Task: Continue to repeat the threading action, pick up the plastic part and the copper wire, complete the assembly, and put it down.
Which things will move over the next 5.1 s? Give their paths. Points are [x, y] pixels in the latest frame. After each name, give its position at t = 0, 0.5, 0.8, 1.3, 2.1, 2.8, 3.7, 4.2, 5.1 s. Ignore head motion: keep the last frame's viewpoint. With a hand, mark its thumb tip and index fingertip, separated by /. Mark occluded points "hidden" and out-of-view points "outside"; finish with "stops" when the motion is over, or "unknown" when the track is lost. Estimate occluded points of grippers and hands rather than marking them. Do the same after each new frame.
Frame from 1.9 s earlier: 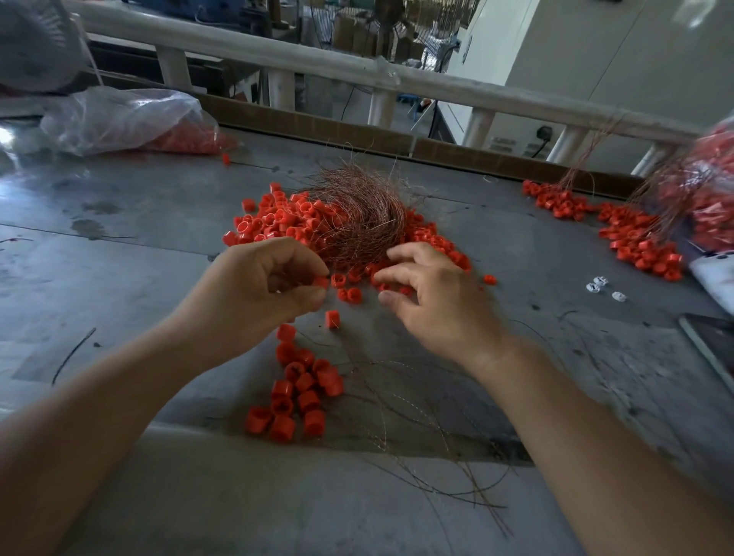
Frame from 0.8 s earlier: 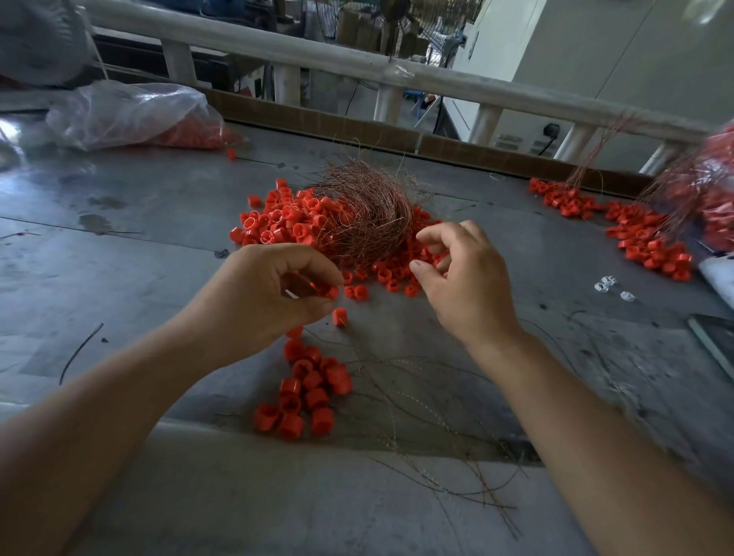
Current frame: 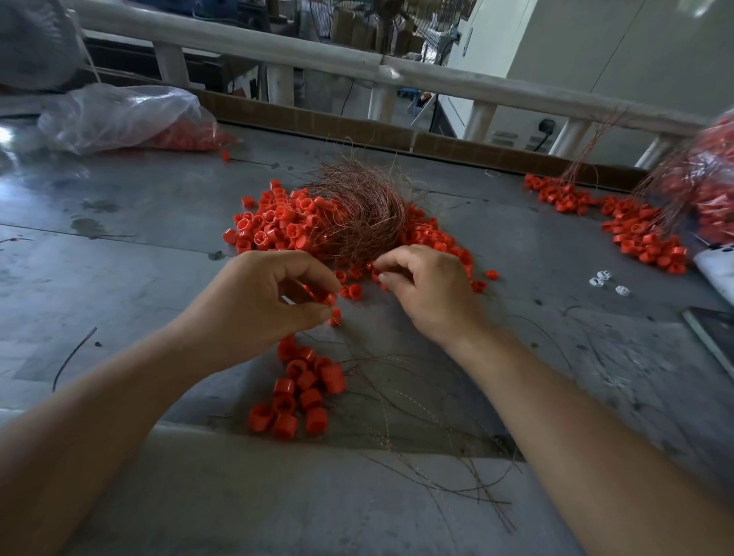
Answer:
red plastic cup-shaped seal body: [328, 299] [329, 295] [328, 284] [338, 282] [338, 276] [339, 284] [345, 274] stops
thin copper wire: hidden [431, 217] [409, 229] [370, 275] [377, 266] [356, 288] [364, 274] stops
left hand: [332, 315]/[346, 293] [332, 311]/[346, 288] [343, 311]/[350, 278] [346, 311]/[367, 271] [337, 305]/[345, 269] [346, 315]/[348, 278] [346, 299]/[363, 263] [338, 295]/[364, 259] [335, 295]/[359, 253]
right hand: [379, 272]/[372, 258] [461, 184]/[462, 168] [410, 217]/[416, 207] [370, 276]/[369, 273] [376, 266]/[372, 263] [351, 289]/[350, 288] [364, 278]/[361, 279] [363, 282]/[361, 281] [356, 283]/[357, 280]

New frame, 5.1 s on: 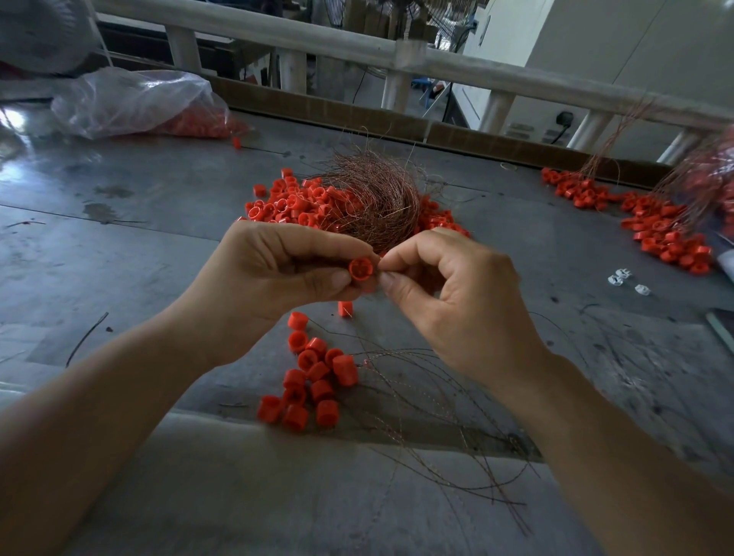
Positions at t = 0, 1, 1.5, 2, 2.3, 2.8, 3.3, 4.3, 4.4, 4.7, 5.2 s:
red plastic cup-shaped seal body: [361, 268] [362, 267] [371, 283] [371, 284] [371, 284] [367, 283] [364, 279] [357, 271] [356, 270] [355, 270] [358, 277]
thin copper wire: [377, 269] [381, 281] [391, 322] [393, 323] [393, 322] [388, 321] [383, 319] [373, 318] [372, 318] [371, 317] [374, 325]
small red plastic insert: hidden hidden hidden hidden [445, 271] [437, 267] [396, 268] [377, 263] [378, 262] [374, 263] [367, 276]
left hand: [350, 285]/[376, 243] [351, 283]/[380, 263] [370, 300]/[387, 277] [359, 301]/[390, 279] [359, 300]/[390, 279] [357, 299]/[388, 275] [354, 295]/[383, 273] [348, 289]/[381, 262] [348, 287]/[377, 266] [347, 288]/[363, 262] [352, 294]/[369, 271]
right hand: [371, 273]/[371, 271] [359, 299]/[396, 281] [448, 260]/[440, 255] [423, 265]/[431, 260] [435, 255]/[440, 255] [416, 276]/[433, 265] [384, 286]/[374, 251] [367, 282]/[358, 242] [366, 281]/[358, 242] [363, 280]/[357, 243] [359, 290]/[349, 260]

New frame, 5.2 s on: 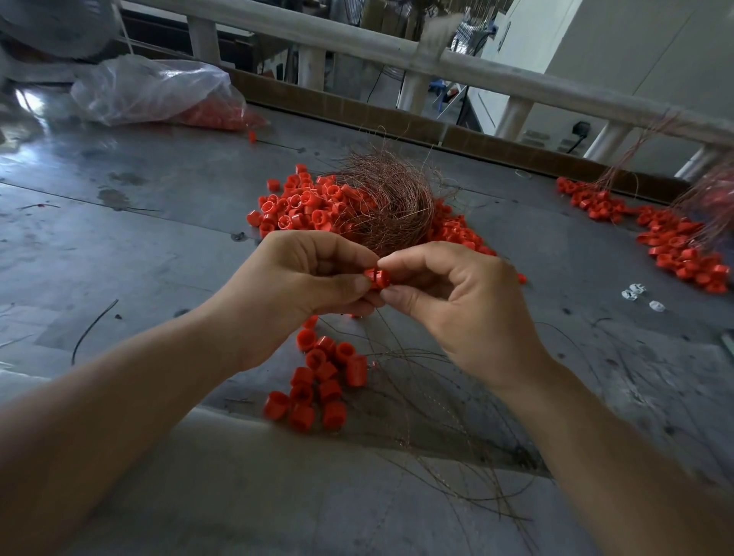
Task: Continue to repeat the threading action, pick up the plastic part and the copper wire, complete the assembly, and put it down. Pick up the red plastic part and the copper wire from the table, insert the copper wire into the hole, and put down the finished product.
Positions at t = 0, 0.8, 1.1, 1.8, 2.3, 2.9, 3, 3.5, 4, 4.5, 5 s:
red plastic cup-shaped seal body: [374, 279] [372, 283] [374, 280] [382, 293] [389, 292] [347, 254] [340, 257] [338, 359] stops
thin copper wire: [389, 328] [382, 335] [387, 332] [389, 362] [397, 363] [395, 267] [403, 270] [405, 394] [405, 400] [405, 400] hidden
small red plastic insert: [383, 277] [376, 282] [380, 279] [386, 292] [392, 291] [350, 253] [343, 256] [341, 356] stops
red plastic cup-shaped seal body: hidden hidden hidden [279, 248] [279, 248] [279, 248] [279, 248] [279, 248] [279, 248] [292, 220] [378, 304]
left hand: [368, 295]/[386, 273] [368, 300]/[385, 278] [367, 296]/[392, 276] [405, 310]/[405, 239] [403, 306]/[410, 233] [349, 258]/[376, 207] [328, 247]/[376, 214] [253, 218]/[269, 190] [260, 240]/[276, 222] [302, 225]/[297, 211] [386, 319]/[410, 298]
right hand: [374, 291]/[366, 261] [373, 289]/[374, 264] [374, 286]/[374, 261] [366, 293]/[364, 289] [363, 296]/[361, 292] [387, 275]/[394, 278] [396, 272]/[406, 282] [366, 339]/[382, 343] [384, 308]/[399, 319] [394, 300]/[409, 312] [401, 278]/[402, 232]

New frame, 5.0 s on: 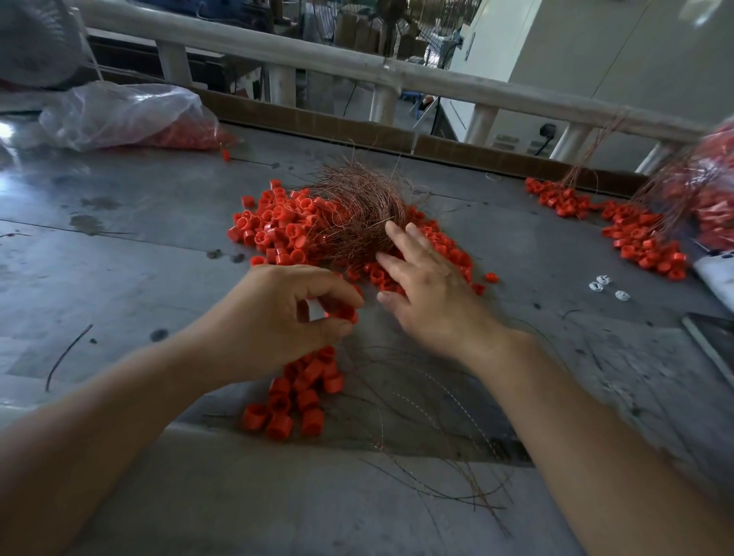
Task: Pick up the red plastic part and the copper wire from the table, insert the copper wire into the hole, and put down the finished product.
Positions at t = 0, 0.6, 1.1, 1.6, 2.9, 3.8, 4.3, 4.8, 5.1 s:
red plastic cup-shaped seal body: [346, 314] [348, 323] [346, 321] [345, 317] [350, 294] [348, 278] stops
thin copper wire: hidden hidden hidden hidden [399, 272] [378, 272] [377, 273] [366, 282] [369, 275]
left hand: [356, 327]/[375, 306] [352, 334]/[368, 312] [351, 332]/[373, 309] [348, 327]/[366, 304] [349, 305]/[366, 286] [354, 306]/[363, 270] [357, 309]/[372, 267] [353, 305]/[359, 269] [354, 301]/[363, 269]
right hand: [373, 287]/[372, 243] [372, 275]/[371, 235] [362, 281]/[364, 235] [364, 284]/[371, 229] [405, 269]/[393, 266] [374, 275]/[378, 272] [372, 277]/[376, 274] [356, 288]/[359, 286] [362, 277]/[365, 283]

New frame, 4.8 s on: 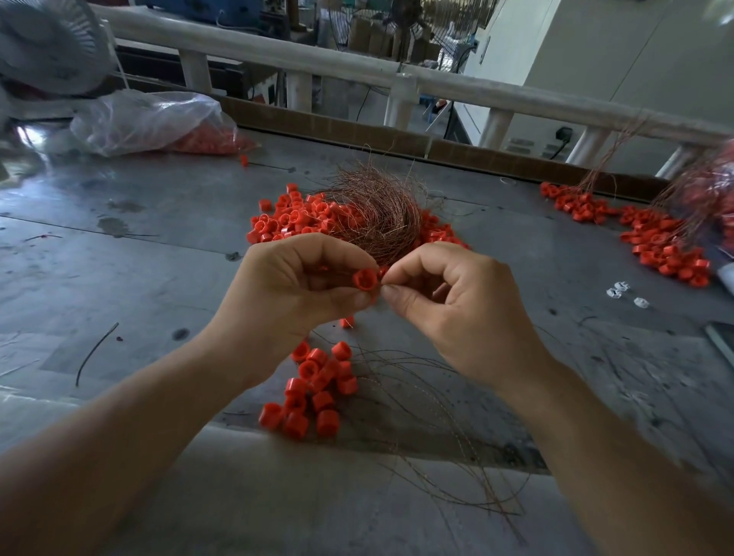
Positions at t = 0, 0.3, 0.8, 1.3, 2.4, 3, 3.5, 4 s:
red plastic cup-shaped seal body: [365, 280] [364, 276] [370, 274] [368, 272] [379, 300] [382, 303] [377, 300] [376, 300]
thin copper wire: [382, 285] [384, 278] [388, 277] [391, 291] [406, 339] [408, 342] [403, 336] [402, 337]
small red plastic insert: hidden hidden hidden hidden hidden [444, 277] [419, 269] [409, 274]
left hand: [369, 308]/[375, 272] [370, 304]/[380, 272] [357, 294]/[383, 256] [355, 298]/[382, 265] [374, 324]/[395, 295] [378, 327]/[398, 299] [366, 320]/[397, 298] [366, 321]/[397, 296]
right hand: [371, 291]/[375, 289] [378, 281]/[381, 286] [378, 280]/[385, 284] [388, 284]/[394, 265] [432, 283]/[425, 274] [447, 257]/[431, 274] [416, 263]/[395, 265] [406, 274]/[392, 263]

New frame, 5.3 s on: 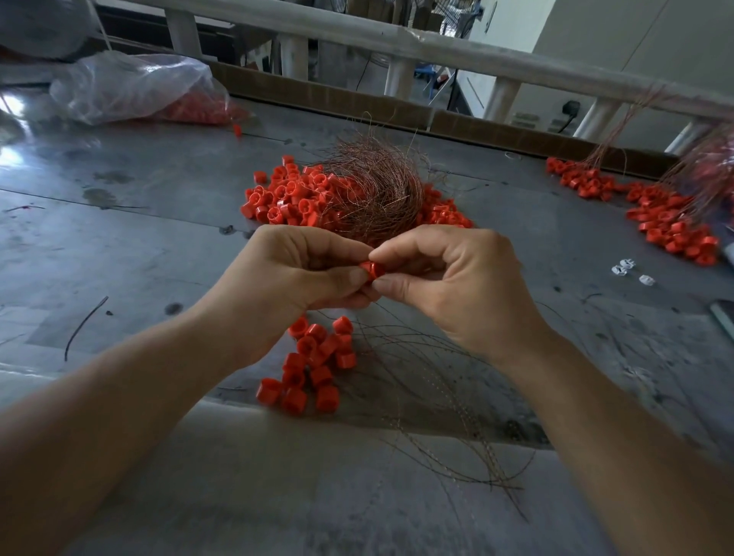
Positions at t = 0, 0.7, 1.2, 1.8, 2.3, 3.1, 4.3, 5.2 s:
red plastic cup-shaped seal body: [366, 271] [373, 270] [370, 273] [370, 274] [373, 282] hidden [342, 326] [339, 324]
thin copper wire: [390, 316] [392, 318] [388, 323] [387, 324] [392, 338] [392, 371] [390, 354] [407, 368]
small red plastic insert: [374, 269] [378, 270] [375, 273] [374, 274] [377, 281] hidden [345, 324] [341, 322]
left hand: [365, 287]/[393, 261] [369, 284]/[397, 263] [360, 288]/[394, 274] [359, 289]/[389, 275] [363, 286]/[386, 236] [395, 306]/[396, 233] [318, 252]/[339, 239] [287, 225]/[290, 217]
right hand: [365, 285]/[360, 257] [365, 280]/[371, 251] [361, 282]/[368, 259] [359, 286]/[362, 247] [353, 289]/[338, 268] [348, 293]/[355, 292] [372, 307]/[370, 314] [384, 280]/[400, 295]

